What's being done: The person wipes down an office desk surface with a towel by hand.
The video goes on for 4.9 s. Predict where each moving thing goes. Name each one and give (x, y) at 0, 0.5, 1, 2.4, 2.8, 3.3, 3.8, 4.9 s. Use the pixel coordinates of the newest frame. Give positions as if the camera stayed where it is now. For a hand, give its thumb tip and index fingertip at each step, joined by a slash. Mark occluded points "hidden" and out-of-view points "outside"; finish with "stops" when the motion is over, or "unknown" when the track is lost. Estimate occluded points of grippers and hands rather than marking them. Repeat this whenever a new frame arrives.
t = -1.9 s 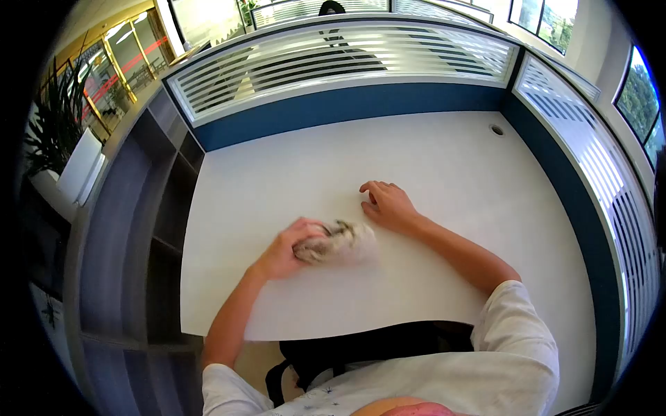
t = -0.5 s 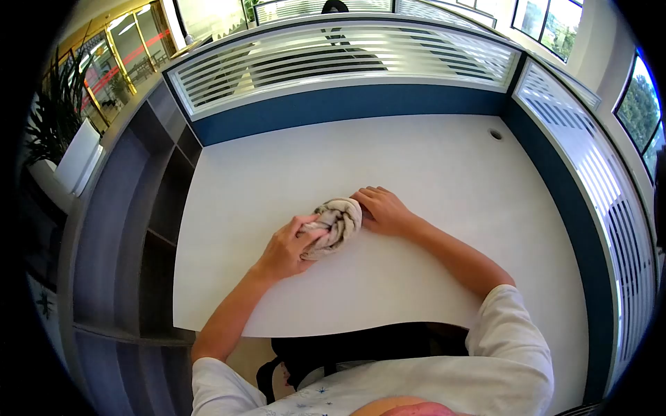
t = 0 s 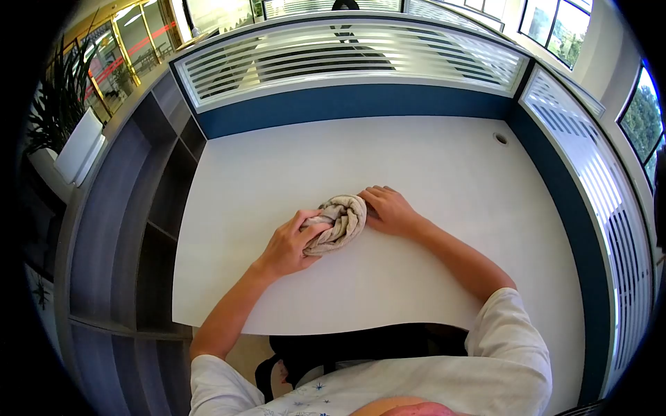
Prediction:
beige bunched towel: (335, 224) (284, 186) (332, 218) (330, 217) (262, 185) (338, 219) (338, 220) (280, 192)
left hand: (320, 251)/(327, 226) (270, 212)/(276, 193) (312, 235)/(320, 227) (307, 236)/(321, 225) (257, 214)/(261, 195) (326, 247)/(331, 221) (325, 248)/(330, 221) (271, 212)/(273, 194)

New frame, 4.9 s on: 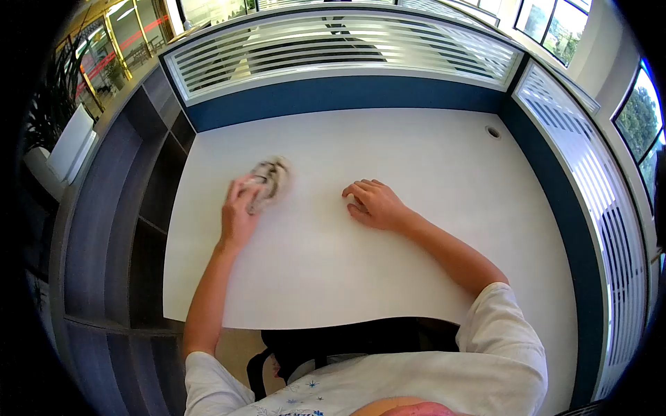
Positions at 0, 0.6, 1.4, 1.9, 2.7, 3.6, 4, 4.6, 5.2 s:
beige bunched towel: (267, 184) (308, 206) (287, 192) (330, 223) (323, 216) (332, 229) (250, 182) (251, 183) (290, 199)
left hand: (259, 205)/(260, 186) (294, 229)/(297, 207) (278, 215)/(279, 194) (319, 250)/(322, 227) (315, 243)/(315, 218) (317, 258)/(327, 233) (247, 201)/(249, 187) (241, 202)/(244, 183) (279, 213)/(277, 192)

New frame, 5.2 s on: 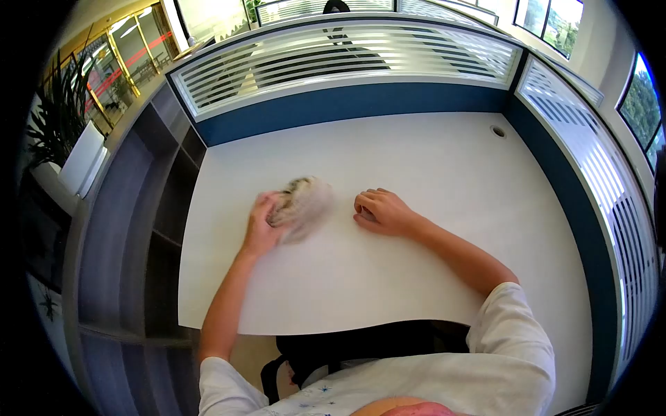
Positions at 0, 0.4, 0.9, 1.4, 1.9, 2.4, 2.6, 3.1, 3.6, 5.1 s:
beige bunched towel: (301, 208) (289, 199) (328, 224) (328, 223) (329, 223) (277, 194) (227, 188) (301, 207) (338, 228) (333, 225)
left hand: (291, 222)/(287, 201) (280, 222)/(281, 209) (320, 248)/(323, 226) (321, 249)/(324, 226) (322, 249)/(323, 226) (273, 209)/(261, 190) (235, 205)/(225, 189) (290, 228)/(291, 207) (321, 258)/(333, 237) (332, 252)/(331, 227)

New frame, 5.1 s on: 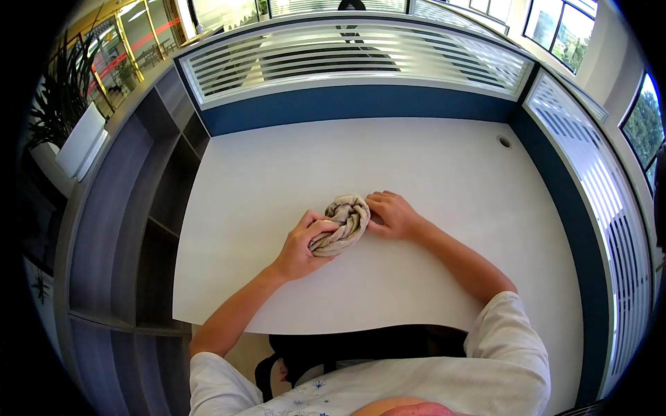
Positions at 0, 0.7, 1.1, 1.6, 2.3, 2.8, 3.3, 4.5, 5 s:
beige bunched towel: (340, 225) (305, 202) (276, 184) (265, 183) (281, 192) (356, 239) (343, 231) (347, 227) (245, 182)
left hand: (337, 252)/(338, 227) (294, 220)/(292, 195) (266, 211)/(279, 200) (256, 205)/(256, 184) (270, 211)/(266, 189) (340, 271)/(352, 255) (335, 263)/(339, 238) (333, 258)/(342, 254) (251, 203)/(246, 184)

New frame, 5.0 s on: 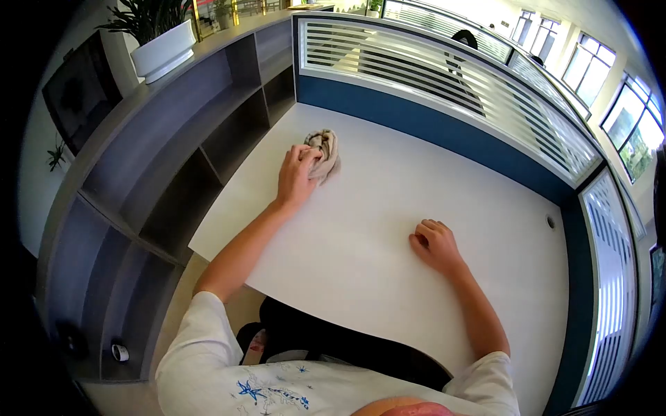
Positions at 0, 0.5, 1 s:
beige bunched towel: (322, 156) (377, 205) (396, 231)
left hand: (317, 177)/(322, 158) (355, 220)/(365, 207) (369, 249)/(385, 240)

